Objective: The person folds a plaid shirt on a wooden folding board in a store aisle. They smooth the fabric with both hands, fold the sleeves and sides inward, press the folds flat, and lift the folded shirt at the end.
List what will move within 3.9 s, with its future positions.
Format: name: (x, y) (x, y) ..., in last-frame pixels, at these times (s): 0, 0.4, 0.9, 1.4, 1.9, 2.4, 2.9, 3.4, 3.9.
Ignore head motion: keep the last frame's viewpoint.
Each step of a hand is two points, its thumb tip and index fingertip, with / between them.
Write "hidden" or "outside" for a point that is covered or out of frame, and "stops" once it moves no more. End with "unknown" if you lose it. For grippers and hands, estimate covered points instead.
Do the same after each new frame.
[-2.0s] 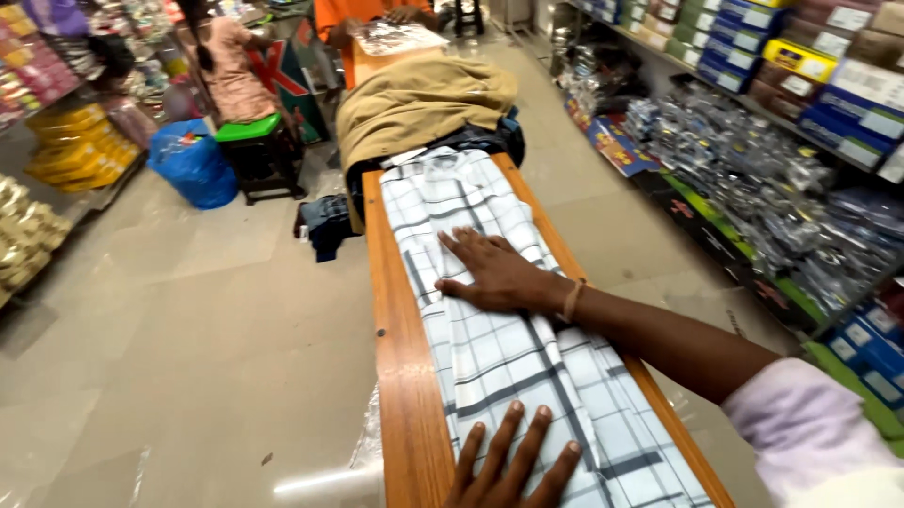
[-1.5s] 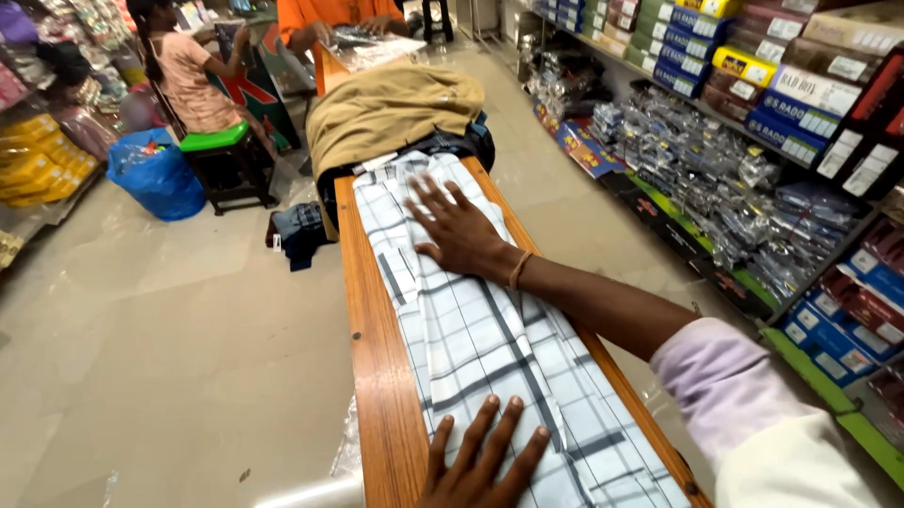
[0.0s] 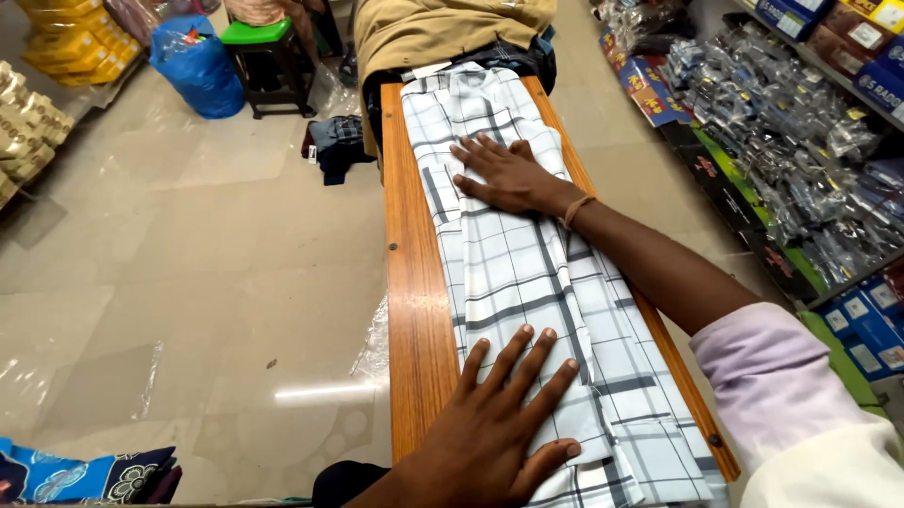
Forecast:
white plaid shirt: (525, 268) (522, 266) (526, 269) (521, 260) (522, 260) (518, 251) stops
left hand: (570, 444)/(567, 362) (619, 392)/(600, 316) (611, 370)/(597, 307) (612, 384)/(585, 296) (611, 384)/(581, 296) (608, 382)/(580, 295) (610, 396)/(590, 302) (610, 403)/(592, 307) (610, 402)/(592, 311)
right hand: (458, 182)/(456, 146) (463, 169)/(456, 135) (514, 124)/(512, 135) (466, 188)/(464, 146) (452, 171)/(458, 128) (434, 178)/(429, 141) (436, 153)/(432, 126) (433, 176)/(427, 144) (418, 198)/(415, 177)

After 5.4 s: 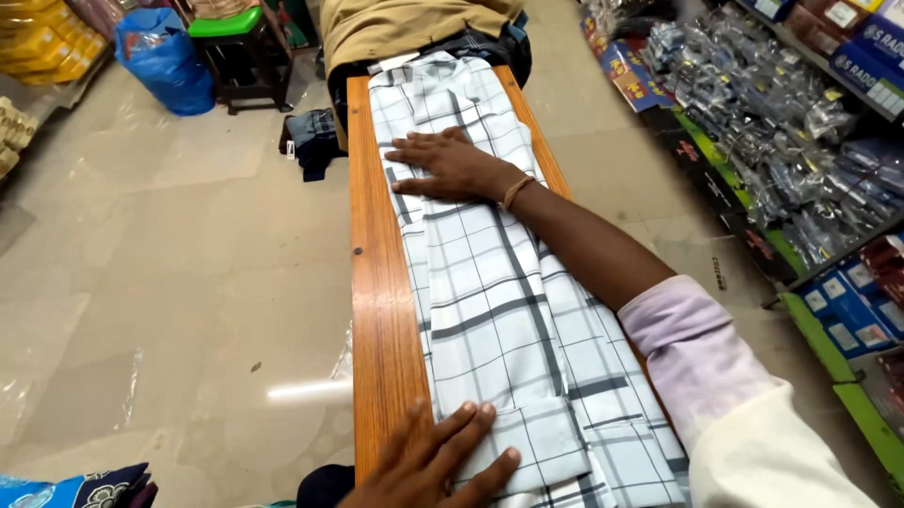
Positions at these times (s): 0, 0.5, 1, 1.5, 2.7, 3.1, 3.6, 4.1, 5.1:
left hand: (489, 495)/(507, 437) outside/(615, 449) outside outside/(648, 447) outside/(635, 437) outside/(639, 487) (589, 478)/(620, 406) (575, 497)/(619, 421) (511, 349)/(497, 282)

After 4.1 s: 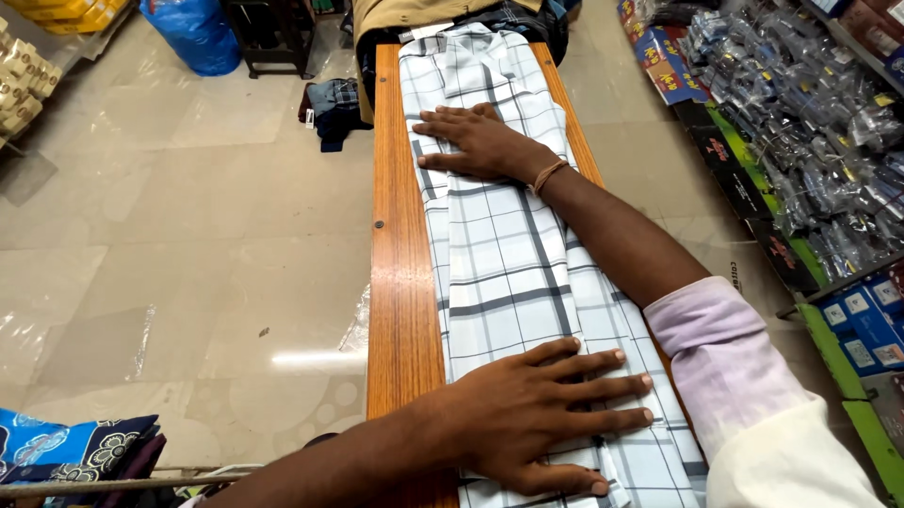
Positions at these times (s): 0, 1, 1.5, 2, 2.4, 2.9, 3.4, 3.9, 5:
left hand: (600, 487)/(650, 416) (543, 332)/(532, 263) (538, 456)/(528, 325) (487, 251)/(457, 183) (487, 311)/(457, 234) (495, 475)/(471, 341) outside/(485, 426) (485, 322)/(477, 245) (460, 325)/(436, 354)

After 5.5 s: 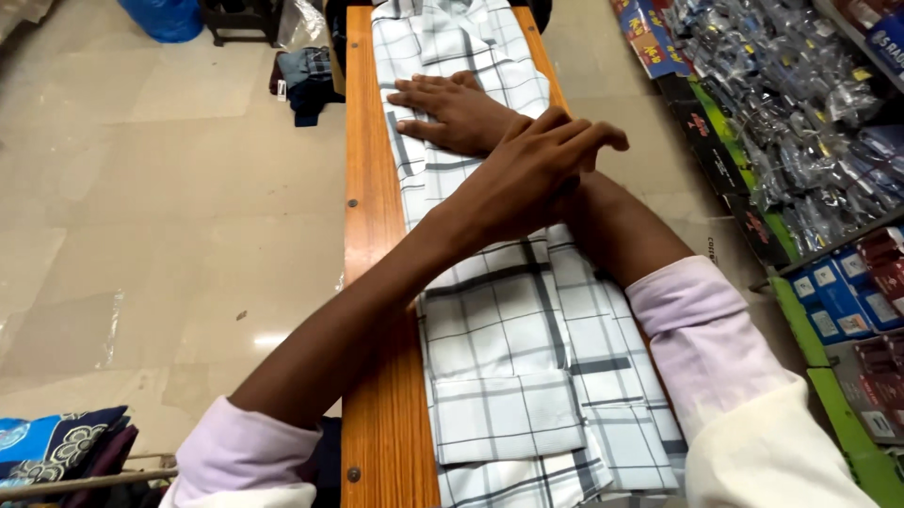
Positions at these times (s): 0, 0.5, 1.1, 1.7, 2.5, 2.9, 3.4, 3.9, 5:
left hand: (582, 179)/(616, 146) (590, 164)/(689, 105) (594, 270)/(633, 212) (625, 271)/(633, 205) (611, 291)/(581, 290) (612, 304)/(573, 297) (612, 304)/(578, 296) (606, 297)/(566, 294) (619, 258)/(602, 260)

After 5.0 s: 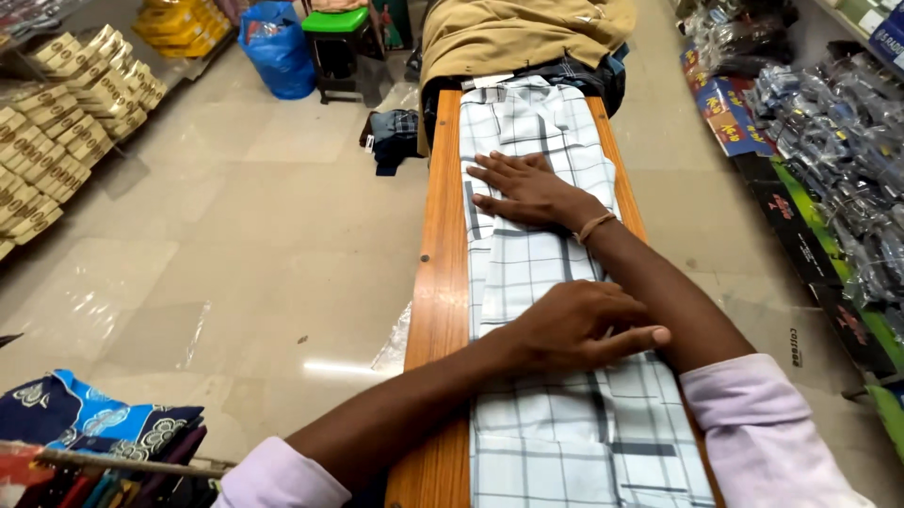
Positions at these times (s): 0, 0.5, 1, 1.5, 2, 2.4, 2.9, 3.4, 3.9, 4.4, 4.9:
left hand: (665, 348)/(651, 345) (662, 381)/(630, 362) (646, 366)/(631, 354) (651, 396)/(641, 379) (648, 397)/(653, 377) (645, 405)/(642, 387) outside/(638, 494) outside (538, 489)/(566, 416) (539, 493)/(578, 447) (553, 495)/(585, 449)
right hand: (477, 204)/(469, 167) (476, 210)/(468, 175) (468, 206)/(463, 171) (467, 205)/(461, 167) (469, 204)/(465, 168) (469, 205)/(465, 168) (470, 204)/(467, 168) (476, 195)/(468, 168) (471, 186)/(465, 158) (446, 214)/(460, 182) (462, 196)/(472, 156)

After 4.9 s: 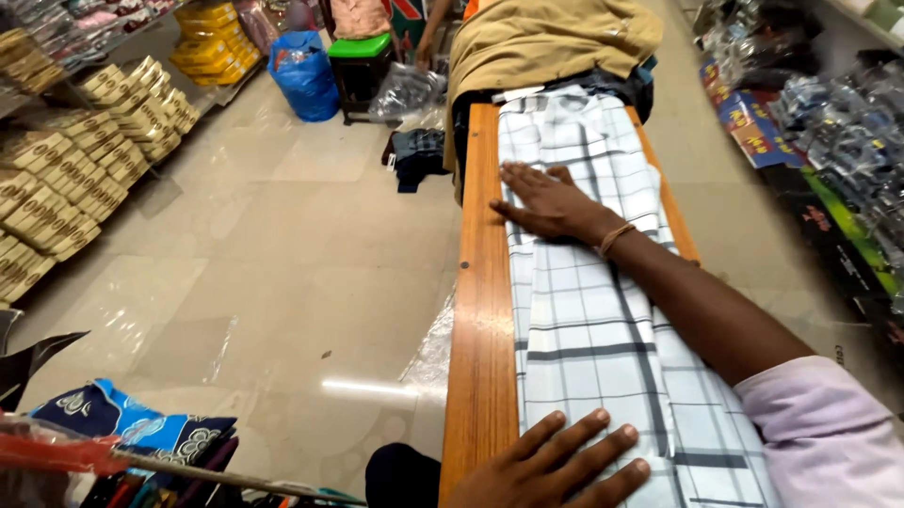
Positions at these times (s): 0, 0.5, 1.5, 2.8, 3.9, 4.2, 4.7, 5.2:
left hand: outside/(637, 461) outside/(629, 464) outside/(631, 490) outside/(635, 485) outside/(621, 476) outside/(619, 479) (576, 507)/(615, 475) (586, 503)/(613, 470)
right hand: (495, 208)/(502, 171) (495, 203)/(500, 169) (498, 205)/(496, 176) (501, 203)/(506, 173) (496, 205)/(500, 175) (498, 200)/(503, 171) (508, 193)/(515, 182) (501, 202)/(515, 173)

